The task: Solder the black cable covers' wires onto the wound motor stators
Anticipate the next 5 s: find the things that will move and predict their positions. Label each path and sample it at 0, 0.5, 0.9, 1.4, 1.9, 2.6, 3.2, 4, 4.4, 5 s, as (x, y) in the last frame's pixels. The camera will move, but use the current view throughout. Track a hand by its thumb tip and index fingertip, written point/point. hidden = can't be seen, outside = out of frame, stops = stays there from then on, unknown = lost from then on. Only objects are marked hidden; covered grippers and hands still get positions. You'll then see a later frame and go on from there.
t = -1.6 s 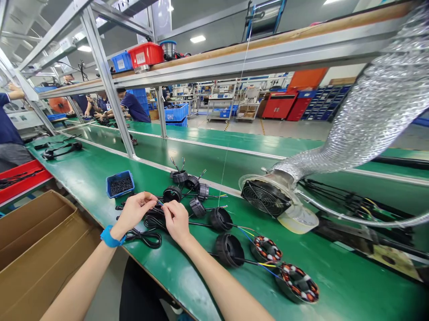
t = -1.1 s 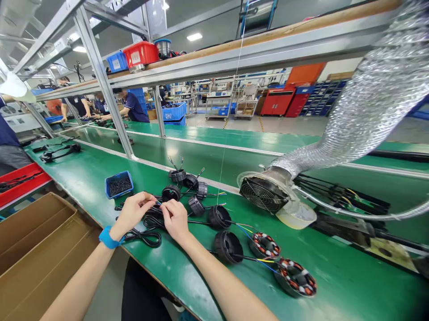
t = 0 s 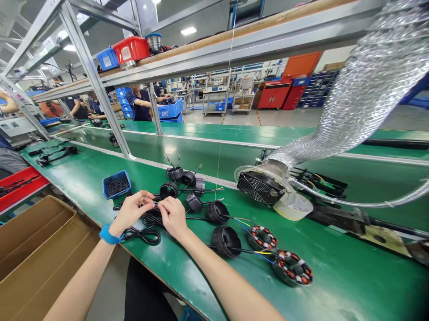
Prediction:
short thin piece of wire: (156, 202) (159, 201) (158, 199) (159, 198) (159, 197) (161, 196) (166, 195) (166, 194) (164, 195) (160, 194)
left hand: (155, 203)/(154, 198) (156, 199)/(154, 197) (156, 198)/(154, 194) (155, 191)/(151, 185) (158, 193)/(154, 186) (158, 194)/(152, 185) (167, 198)/(164, 186) (165, 193)/(165, 191) (163, 194)/(160, 193) (161, 196)/(154, 199)
right hand: (159, 204)/(158, 208) (162, 201)/(159, 206) (164, 200)/(160, 205) (163, 201)/(160, 206) (162, 201)/(160, 206) (166, 199)/(163, 192) (167, 199)/(162, 198) (169, 198)/(164, 196) (167, 198)/(163, 197) (165, 199)/(162, 198)

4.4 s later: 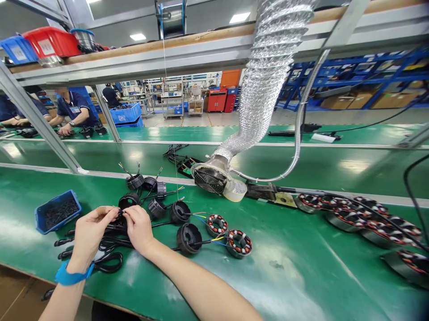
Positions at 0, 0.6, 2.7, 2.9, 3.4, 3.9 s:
open cardboard box: (17, 299) hidden hidden outside outside outside
left hand: (118, 210)/(116, 209) (115, 213)/(109, 218) unknown
right hand: (125, 213)/(121, 213) (123, 215)/(120, 214) (126, 218)/(119, 220) (124, 218)/(118, 221) (119, 223)/(117, 224) (116, 227)/(115, 227)

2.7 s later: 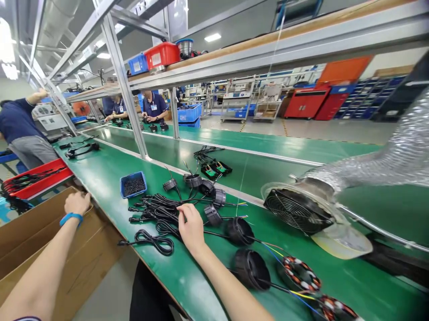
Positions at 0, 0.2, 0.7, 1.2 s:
open cardboard box: hidden (43, 255) (36, 252) (39, 309)
right hand: (182, 211)/(176, 210) (181, 211)/(175, 211) (176, 213)/(174, 213) (173, 216)/(172, 215)

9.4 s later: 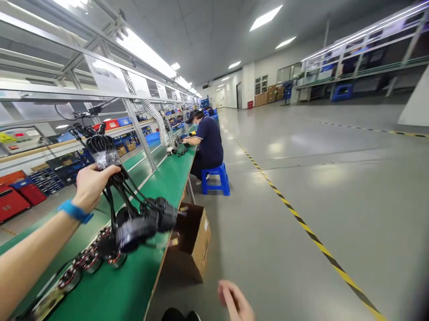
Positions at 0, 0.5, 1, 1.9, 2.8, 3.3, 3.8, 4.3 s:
bagged bundle of black cable covers: (127, 196) (156, 179) (154, 183) stops
left hand: (118, 166)/(112, 168) (165, 192)/(166, 186) (154, 222)/(156, 223) unknown

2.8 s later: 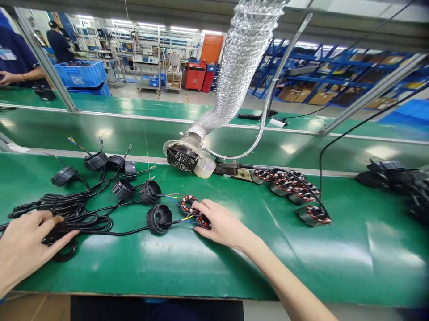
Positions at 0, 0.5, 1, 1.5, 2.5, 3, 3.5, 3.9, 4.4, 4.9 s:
pair of wound stators wired to black cable covers: (162, 214) (163, 219) (149, 227) (58, 175) (88, 133) (37, 128) stops
bunch of black cable covers with coiled cords: (84, 192) (84, 192) (84, 192) (84, 192) (84, 192) (82, 202) (79, 201) (75, 205) (68, 206) (79, 198)
left hand: (73, 228)/(64, 220) (69, 257)/(52, 257) (27, 256)/(30, 255) outside (33, 139)/(35, 142) (70, 205)/(67, 197) (66, 201)/(54, 208) (51, 208)/(34, 220) (97, 180)/(91, 190) (103, 196)/(102, 198)
right hand: (199, 228)/(193, 209) (220, 241)/(199, 214) (218, 240)/(196, 218) (157, 184)/(137, 166) (127, 141)/(129, 132) unknown

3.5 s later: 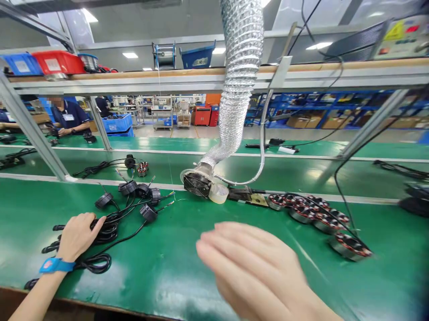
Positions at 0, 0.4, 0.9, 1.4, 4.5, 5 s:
bunch of black cable covers with coiled cords: (113, 221) (111, 224) (105, 225) (114, 218) (124, 226) (124, 226)
left hand: (106, 219)/(96, 225) (98, 222)/(85, 232) (129, 202)/(123, 211) (133, 216)/(130, 219) unknown
right hand: (215, 277)/(194, 268) (174, 206)/(167, 206) (129, 193)/(122, 185) (129, 202)/(128, 188) unknown

